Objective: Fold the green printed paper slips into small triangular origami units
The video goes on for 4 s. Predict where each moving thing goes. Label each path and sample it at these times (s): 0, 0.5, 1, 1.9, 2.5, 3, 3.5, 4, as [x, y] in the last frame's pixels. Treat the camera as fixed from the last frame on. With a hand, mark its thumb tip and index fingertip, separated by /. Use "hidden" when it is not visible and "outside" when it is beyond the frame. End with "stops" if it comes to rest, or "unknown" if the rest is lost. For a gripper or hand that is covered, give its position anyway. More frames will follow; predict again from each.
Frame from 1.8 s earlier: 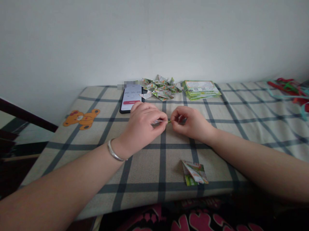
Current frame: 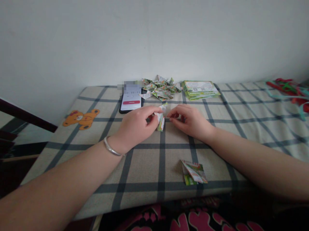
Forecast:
folded green printed paper slip: [161, 119] [164, 120] [165, 118] [164, 120] [168, 121] [167, 122] [166, 121] [164, 122]
left hand: [155, 116]/[162, 112] [159, 117]/[163, 114] [159, 117]/[160, 119] [163, 120]/[162, 122] [165, 121]/[164, 123] [165, 121]/[163, 124] stops

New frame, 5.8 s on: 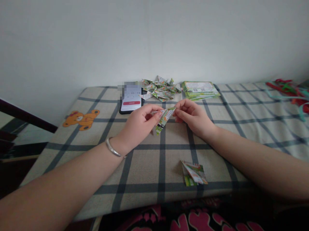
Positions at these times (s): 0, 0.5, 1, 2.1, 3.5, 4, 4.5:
folded green printed paper slip: [165, 119] [165, 120] [166, 120] [167, 117] [167, 121] [167, 126] [167, 125]
left hand: [162, 114]/[164, 111] [161, 116]/[165, 109] [162, 119]/[167, 109] [166, 122]/[167, 107] [163, 123]/[168, 114] [162, 125]/[170, 121] [163, 126]/[167, 119]
right hand: [173, 112]/[176, 110] [168, 121]/[172, 115] [168, 120]/[169, 114] [171, 119]/[169, 109] [175, 118]/[168, 111] [175, 124]/[168, 123] [176, 123]/[171, 121]

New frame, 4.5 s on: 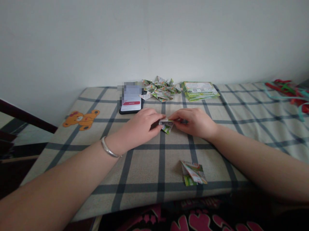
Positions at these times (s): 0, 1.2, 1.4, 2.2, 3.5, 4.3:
left hand: [162, 126]/[166, 119] [156, 121]/[153, 125] [155, 122]/[156, 121] [154, 123]/[159, 124] [158, 126]/[158, 127] [157, 126]/[160, 127]
right hand: [175, 122]/[170, 121] [173, 124]/[170, 124] [172, 125]/[170, 125] [171, 130]/[167, 130] unknown

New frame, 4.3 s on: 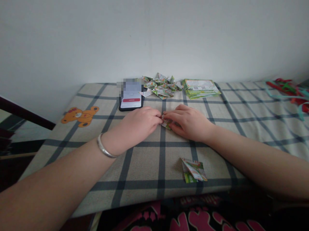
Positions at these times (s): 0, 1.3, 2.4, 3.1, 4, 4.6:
left hand: [158, 123]/[161, 124] [151, 124]/[157, 125] [160, 122]/[157, 123] [160, 124]/[156, 122] [159, 121]/[157, 122] [156, 120]/[154, 122]
right hand: [170, 124]/[164, 119] [170, 125]/[161, 118] [176, 122]/[174, 120] [175, 122]/[172, 121] [174, 120]/[173, 121] [174, 118]/[174, 120]

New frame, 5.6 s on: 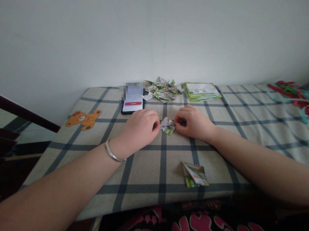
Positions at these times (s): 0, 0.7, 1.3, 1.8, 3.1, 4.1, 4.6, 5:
folded green printed paper slip: [168, 126] [168, 129] [168, 129] [168, 128] [168, 131] stops
left hand: [159, 124]/[158, 127] [165, 127]/[159, 130] [164, 127]/[160, 131] [164, 125]/[161, 125] [163, 129]/[159, 130] [164, 126]/[157, 129] [165, 128]/[165, 126] [164, 129]/[167, 128]
right hand: [177, 124]/[177, 126] [172, 125]/[170, 129] [173, 125]/[176, 127] [173, 125]/[174, 127] [172, 128]/[173, 131] [172, 125]/[179, 129] [173, 125]/[175, 126] [176, 131]/[173, 133]

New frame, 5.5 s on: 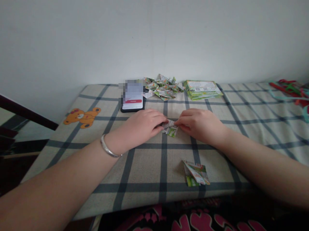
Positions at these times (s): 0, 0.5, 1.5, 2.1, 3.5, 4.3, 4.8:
left hand: [165, 127]/[168, 123] [163, 128]/[166, 127] [161, 131]/[163, 132] [158, 132]/[162, 134] [162, 126]/[161, 128] [164, 126]/[167, 119] [165, 122]/[163, 121]
right hand: [180, 124]/[177, 126] [183, 125]/[179, 128] [177, 130]/[171, 131] [180, 129]/[174, 130] [188, 124]/[177, 127] [177, 124]/[176, 122] [178, 122]/[178, 123]

